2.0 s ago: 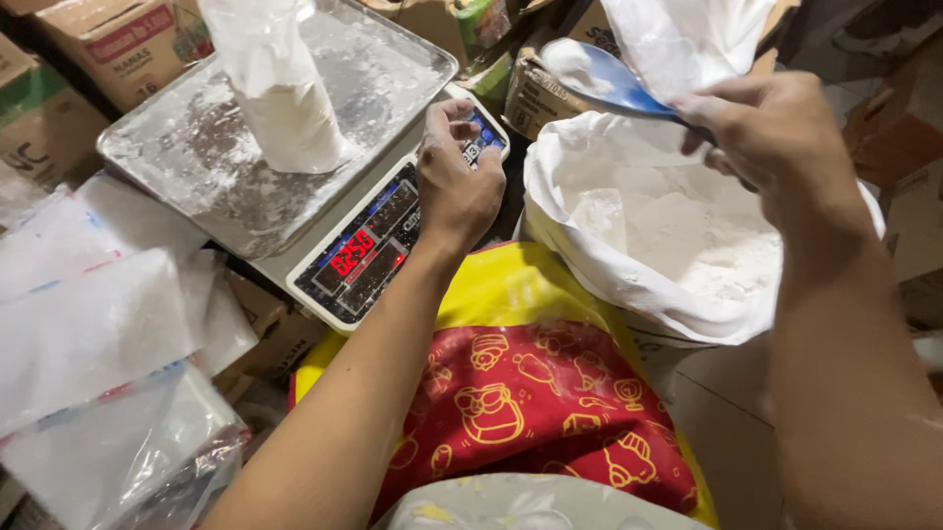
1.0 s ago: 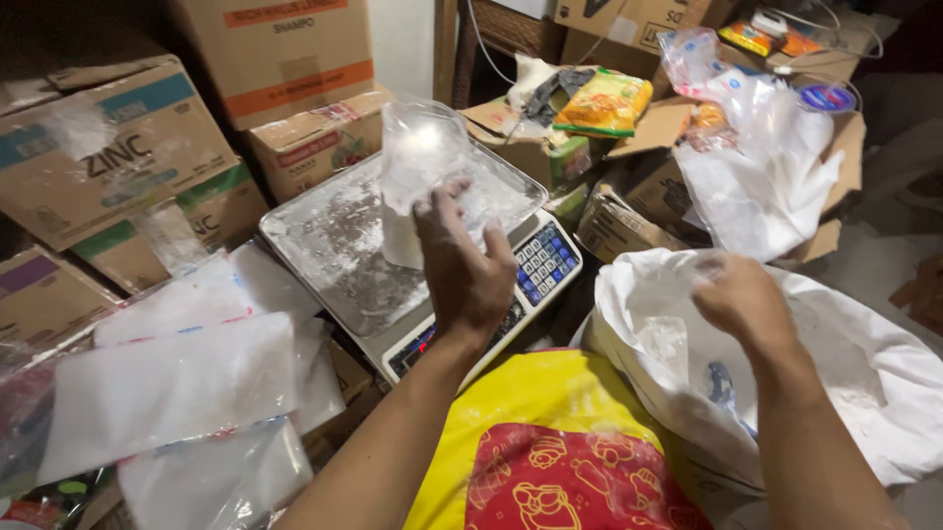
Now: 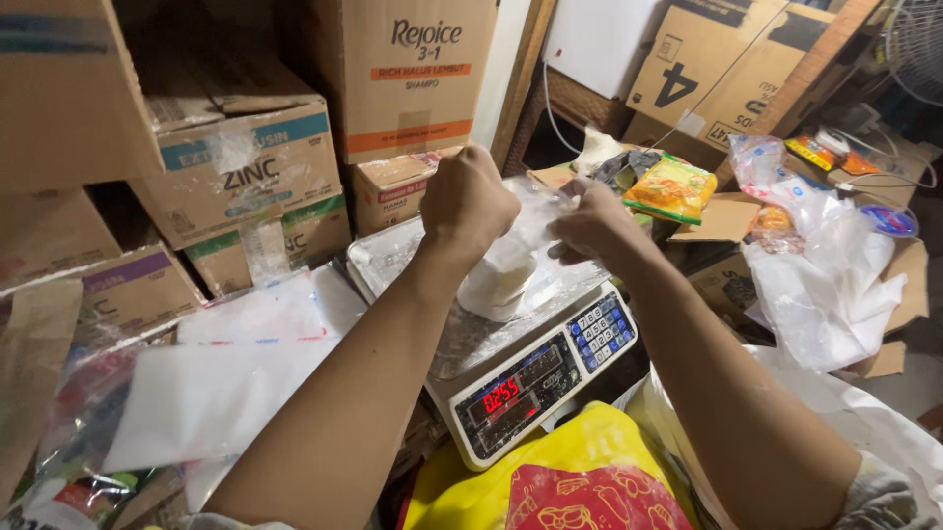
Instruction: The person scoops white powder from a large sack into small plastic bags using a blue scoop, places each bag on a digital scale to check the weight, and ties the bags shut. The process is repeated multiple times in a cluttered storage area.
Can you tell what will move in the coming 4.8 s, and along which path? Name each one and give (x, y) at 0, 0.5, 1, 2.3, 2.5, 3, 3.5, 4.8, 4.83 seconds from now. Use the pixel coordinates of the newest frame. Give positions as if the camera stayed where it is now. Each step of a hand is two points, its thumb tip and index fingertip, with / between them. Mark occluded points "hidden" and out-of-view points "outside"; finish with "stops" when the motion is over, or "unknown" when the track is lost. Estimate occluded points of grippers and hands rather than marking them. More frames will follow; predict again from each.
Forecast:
small clear plastic bag of white powder: (501, 268) (504, 263) (507, 266) (481, 284) (480, 291) (483, 295) (481, 303) (472, 343) (472, 347)
left hand: (489, 190)/(484, 187) (499, 167)/(491, 174) (529, 264)/(495, 203) (518, 192)/(514, 206) (533, 194)/(528, 191) (480, 255)/(500, 254) (504, 240)/(504, 253) (546, 288)/(538, 304) (545, 280)/(532, 299)
right hand: (548, 221)/(553, 201) (535, 236)/(536, 194) (517, 209)/(510, 189) (513, 231)/(502, 211) (493, 245)/(491, 252) (500, 213)/(493, 237) (506, 211)/(489, 221) (673, 217)/(702, 247) (668, 213)/(696, 244)

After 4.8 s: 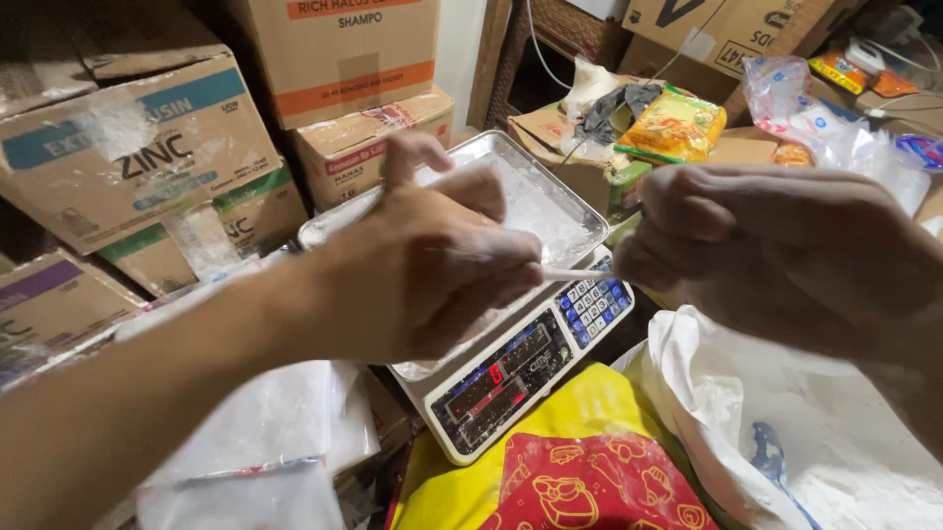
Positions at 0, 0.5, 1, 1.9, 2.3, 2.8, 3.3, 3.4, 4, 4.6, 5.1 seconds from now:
small clear plastic bag of white powder: (449, 339) (469, 308) (646, 273) (503, 241) (498, 270) (484, 277) (485, 280) (485, 281) (487, 273) (486, 281) (490, 289)
left hand: (525, 281)/(509, 305) (514, 251)/(519, 269) (639, 143)/(659, 150) (515, 180)/(518, 173) (496, 209)/(489, 201) (476, 204)/(472, 195) (468, 203)/(449, 177) (469, 206)/(449, 177) (483, 217)/(485, 201) (477, 197)/(471, 202) (485, 203)/(487, 203)
right hand: (694, 184)/(733, 229) (586, 259)/(588, 252) (643, 194)/(649, 184) (541, 168)/(522, 182) (515, 196)/(503, 200) (486, 215)/(489, 206) (490, 218)/(489, 217) (494, 221)/(484, 220) (504, 218)/(496, 194) (496, 230)/(497, 218) (503, 209)/(506, 227)

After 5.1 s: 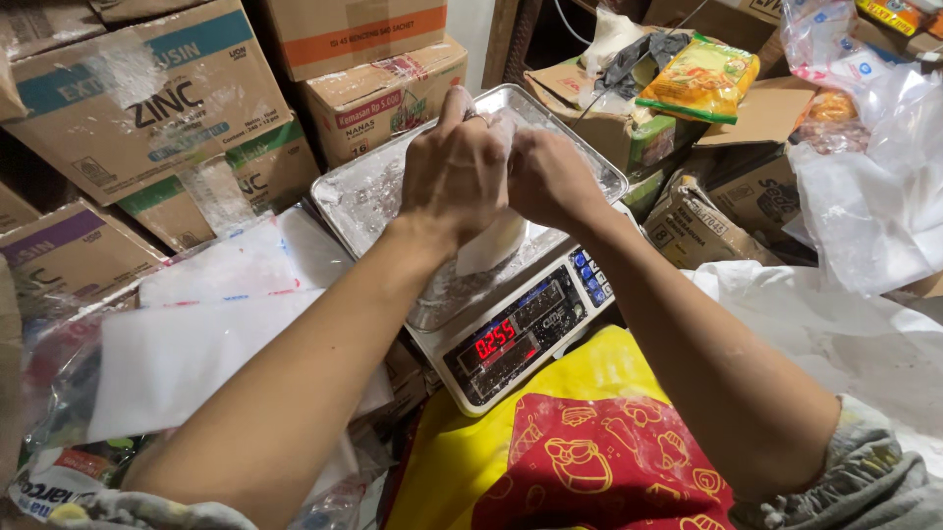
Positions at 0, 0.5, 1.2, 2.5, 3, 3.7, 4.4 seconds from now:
small clear plastic bag of white powder: (495, 236) (489, 221) (513, 225) (675, 358) (801, 480) outside outside
left hand: (489, 144)/(491, 145) (483, 157)/(497, 148) (515, 176)/(517, 175) (746, 261)/(752, 280) (941, 417)/(922, 433) outside outside
right hand: (508, 154)/(512, 173) (496, 141)/(513, 168) (527, 126)/(525, 159) (742, 401)/(692, 347) (881, 522)/(835, 476) outside outside

